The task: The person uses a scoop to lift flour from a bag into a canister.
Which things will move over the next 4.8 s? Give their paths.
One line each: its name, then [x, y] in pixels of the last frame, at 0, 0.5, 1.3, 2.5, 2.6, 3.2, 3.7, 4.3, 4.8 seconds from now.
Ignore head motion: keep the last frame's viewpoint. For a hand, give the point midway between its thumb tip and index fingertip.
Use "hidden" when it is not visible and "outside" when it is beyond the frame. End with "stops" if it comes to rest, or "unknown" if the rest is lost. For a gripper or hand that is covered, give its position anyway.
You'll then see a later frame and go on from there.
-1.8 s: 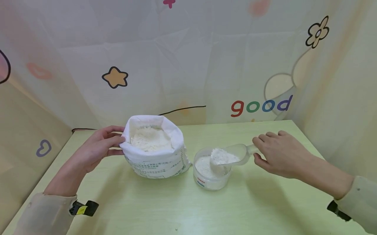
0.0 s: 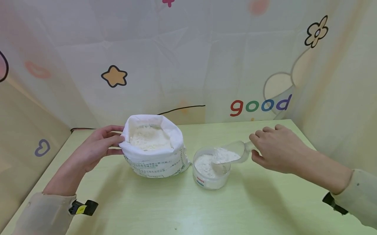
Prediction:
clear plastic scoop: [233, 153] [234, 154] [232, 155] [229, 156] [228, 153] [227, 158] stops
right hand: [254, 147] [254, 147] [254, 147] [249, 146] stops

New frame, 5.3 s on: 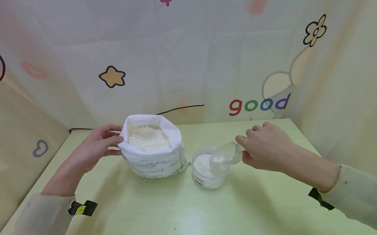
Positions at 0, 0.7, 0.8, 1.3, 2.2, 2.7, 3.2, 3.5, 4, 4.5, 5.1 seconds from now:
clear plastic scoop: [226, 155] [227, 152] [228, 151] [226, 146] [217, 133] [209, 127] [191, 128] [186, 130] [180, 133] [179, 135] [175, 139]
right hand: [246, 147] [249, 145] [250, 145] [249, 140] [243, 130] [235, 123] [222, 124] [214, 125] [206, 126] [203, 127] [197, 126]

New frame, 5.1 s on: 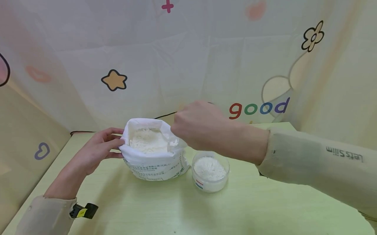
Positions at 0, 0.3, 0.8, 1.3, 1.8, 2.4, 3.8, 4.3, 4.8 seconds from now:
clear plastic scoop: [176, 142] [173, 147] hidden hidden hidden [157, 144] stops
right hand: [197, 129] [190, 128] [180, 129] [176, 128] [174, 130] [173, 132] [178, 136] [178, 135] [183, 136]

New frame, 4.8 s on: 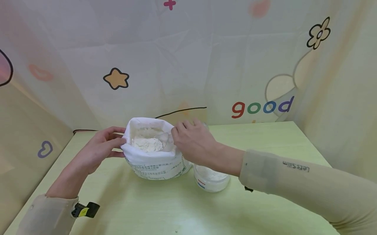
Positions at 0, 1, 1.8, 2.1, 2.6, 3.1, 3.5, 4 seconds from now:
clear plastic scoop: [157, 143] [158, 141] [161, 138] [162, 137] [161, 136] [163, 135] [165, 133] [169, 131]
right hand: [185, 136] [184, 137] [188, 132] [188, 131] [188, 129] [189, 129] [194, 131] [199, 130]

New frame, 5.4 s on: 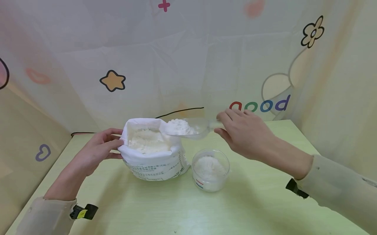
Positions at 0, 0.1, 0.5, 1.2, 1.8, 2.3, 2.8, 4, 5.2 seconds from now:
clear plastic scoop: [191, 129] [194, 128] [204, 130] [218, 139] [224, 149] [225, 155] [227, 157] [228, 156] [225, 159]
right hand: [219, 127] [222, 127] [231, 129] [242, 137] [247, 144] [247, 150] stops

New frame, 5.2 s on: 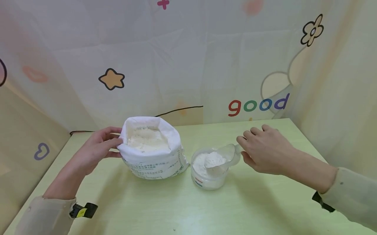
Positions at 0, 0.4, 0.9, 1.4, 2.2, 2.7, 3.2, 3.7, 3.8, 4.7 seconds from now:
clear plastic scoop: [224, 157] [224, 156] [225, 155] [226, 153] [229, 153] [228, 149] [227, 150] [226, 150] [227, 150] [234, 143]
right hand: [244, 148] [244, 147] [245, 146] [246, 145] [248, 145] [246, 143] [245, 143] [246, 143] [247, 143] [257, 145]

